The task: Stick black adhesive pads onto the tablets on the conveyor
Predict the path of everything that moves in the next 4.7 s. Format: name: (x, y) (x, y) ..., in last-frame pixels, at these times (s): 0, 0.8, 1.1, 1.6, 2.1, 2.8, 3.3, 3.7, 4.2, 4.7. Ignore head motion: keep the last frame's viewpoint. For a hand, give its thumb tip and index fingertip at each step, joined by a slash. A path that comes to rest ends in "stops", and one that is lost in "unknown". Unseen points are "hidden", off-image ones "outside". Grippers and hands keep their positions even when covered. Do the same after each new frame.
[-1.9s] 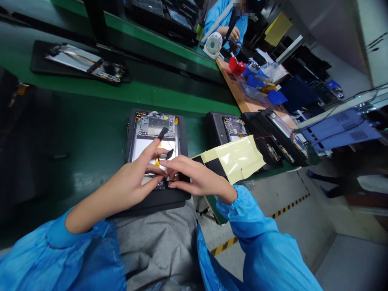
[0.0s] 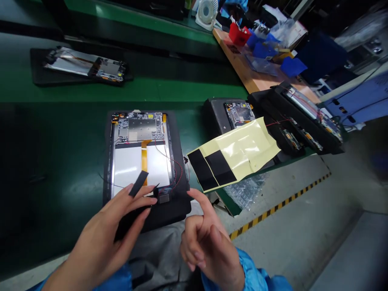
black adhesive strip: (139, 184) (137, 197) (142, 202) (154, 187) (149, 183) (138, 194) (144, 183) (154, 172) (155, 154) (151, 170)
black adhesive strip: (155, 188) (156, 192) (155, 191) (161, 184) (159, 184) (152, 189) (155, 184) (160, 178) (156, 174) (155, 180)
left hand: (138, 210)/(143, 184) (142, 215)/(156, 197) (142, 214)/(156, 198) (154, 207)/(162, 192) (158, 206)/(163, 194) (145, 212)/(154, 199) (152, 203)/(157, 195) (157, 196)/(157, 190) (153, 189)/(155, 166) unknown
right hand: (209, 223)/(188, 194) (171, 227)/(179, 171) (172, 229)/(180, 172) (181, 218)/(185, 176) (205, 199)/(174, 185) (200, 198)/(166, 187) (198, 201)/(166, 188) (195, 201)/(170, 190) (199, 199)/(167, 190) (201, 195)/(166, 191)

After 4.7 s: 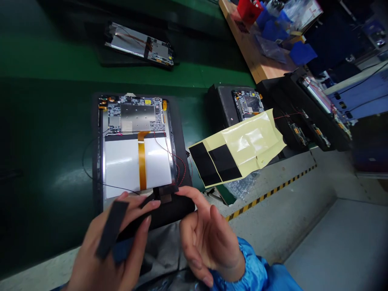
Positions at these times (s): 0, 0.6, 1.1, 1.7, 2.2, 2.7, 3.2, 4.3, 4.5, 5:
black adhesive strip: (151, 167) (144, 192) (155, 160) (155, 158) (118, 156) (178, 173) (173, 172) (171, 170) (171, 171) (164, 167)
black adhesive strip: (155, 178) (154, 186) (156, 180) (158, 178) (145, 179) hidden hidden hidden hidden (172, 181)
right hand: (208, 197)/(167, 189) (199, 198)/(164, 192) (199, 202)/(166, 195) (196, 210)/(167, 195) (197, 214)/(165, 194) (201, 218)/(166, 193) (204, 205)/(183, 181) (180, 209)/(163, 187) (184, 204)/(164, 187) (187, 210)/(170, 193)

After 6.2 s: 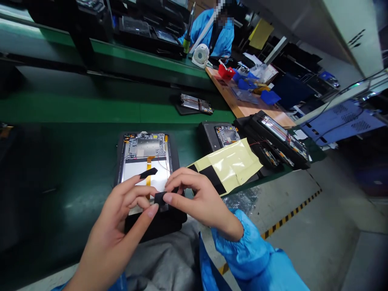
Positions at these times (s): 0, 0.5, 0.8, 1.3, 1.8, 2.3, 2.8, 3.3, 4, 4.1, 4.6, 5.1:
black adhesive strip: (149, 173) (125, 147) (179, 146) (184, 146) (189, 149) (184, 145) (182, 142) (183, 142) (184, 144) (183, 144) (183, 143) (186, 141)
black adhesive strip: (159, 198) (144, 166) hidden hidden hidden hidden hidden hidden hidden hidden hidden hidden
small black adhesive piece: hidden (200, 173) (190, 161) (184, 171) (180, 173) (178, 176) (177, 178) (177, 173) (179, 172) (179, 173) (176, 172) (176, 166)
left hand: (150, 203)/(140, 180) (147, 175)/(126, 152) (166, 165)/(178, 148) (169, 152)/(182, 148) (174, 165)/(186, 149) (173, 156)/(182, 147) (172, 154)/(181, 144) (174, 152)/(182, 145) (170, 159)/(182, 146) (170, 157)/(182, 146) (170, 155)/(181, 145) (173, 156)/(184, 145)
right hand: (158, 197)/(161, 198) (196, 183)/(199, 174) (177, 189)/(189, 160) (175, 196)/(180, 173) (171, 204)/(176, 176) (172, 209)/(177, 183) (170, 209)/(175, 181) (174, 194)/(175, 172) (177, 196)/(179, 173) (175, 198)/(177, 173) (172, 200)/(173, 171) (168, 196)/(172, 164)

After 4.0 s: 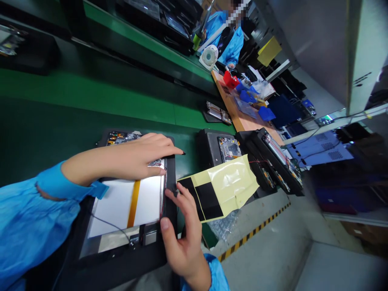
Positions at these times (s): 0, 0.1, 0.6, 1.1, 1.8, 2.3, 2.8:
small black adhesive piece: (175, 191) (175, 192) (171, 191) (173, 185) (166, 195) (162, 184) (161, 185)
right hand: (168, 221)/(176, 195) (165, 223)/(174, 195) (160, 226)/(170, 193) (156, 222)/(171, 186) (161, 195)/(169, 197) (160, 188)/(163, 190) (162, 190)/(163, 180)

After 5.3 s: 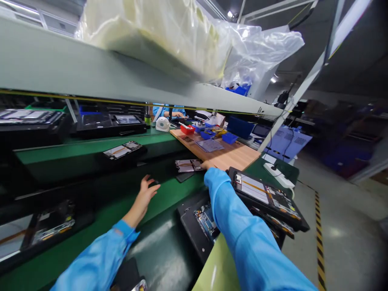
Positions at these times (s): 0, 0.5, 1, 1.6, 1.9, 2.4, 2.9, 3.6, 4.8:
open tablet with exposed battery and circuit board: hidden (188, 166) (173, 173) (152, 175) outside outside hidden hidden outside
black foam mat: hidden (184, 177) (172, 187) (136, 211) outside hidden hidden hidden hidden
black adhesive strip: (152, 179) hidden hidden (82, 173) hidden hidden hidden hidden outside
left hand: (157, 181)/(151, 175) (171, 156)/(168, 155) (154, 167)/(150, 166) (87, 165)/(84, 165) unknown

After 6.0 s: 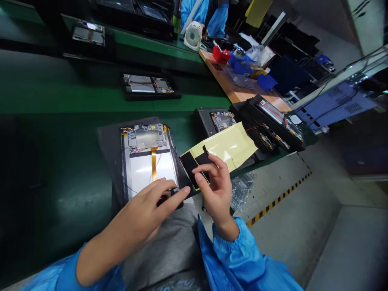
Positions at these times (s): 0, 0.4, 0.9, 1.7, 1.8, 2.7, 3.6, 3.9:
black adhesive strip: hidden (172, 182) (164, 179) (154, 175) (151, 174) (145, 153) (146, 153) (148, 152)
black adhesive strip: hidden (151, 172) (153, 178) (155, 186) (154, 185) stops
small black adhesive piece: (206, 151) (185, 154) (211, 108) hidden hidden hidden (169, 163) (169, 166)
left hand: (161, 198)/(187, 189) (165, 179)/(135, 159) (164, 199)/(190, 188) (145, 193)/(154, 176) (144, 193)/(153, 174) (147, 187)/(145, 156) stops
right hand: (197, 174)/(207, 156) (173, 185)/(186, 159) (207, 137)/(213, 111) (173, 196)/(152, 183) (171, 196)/(149, 185) (178, 202)/(164, 200) (173, 196)/(169, 172) (173, 196)/(169, 173)

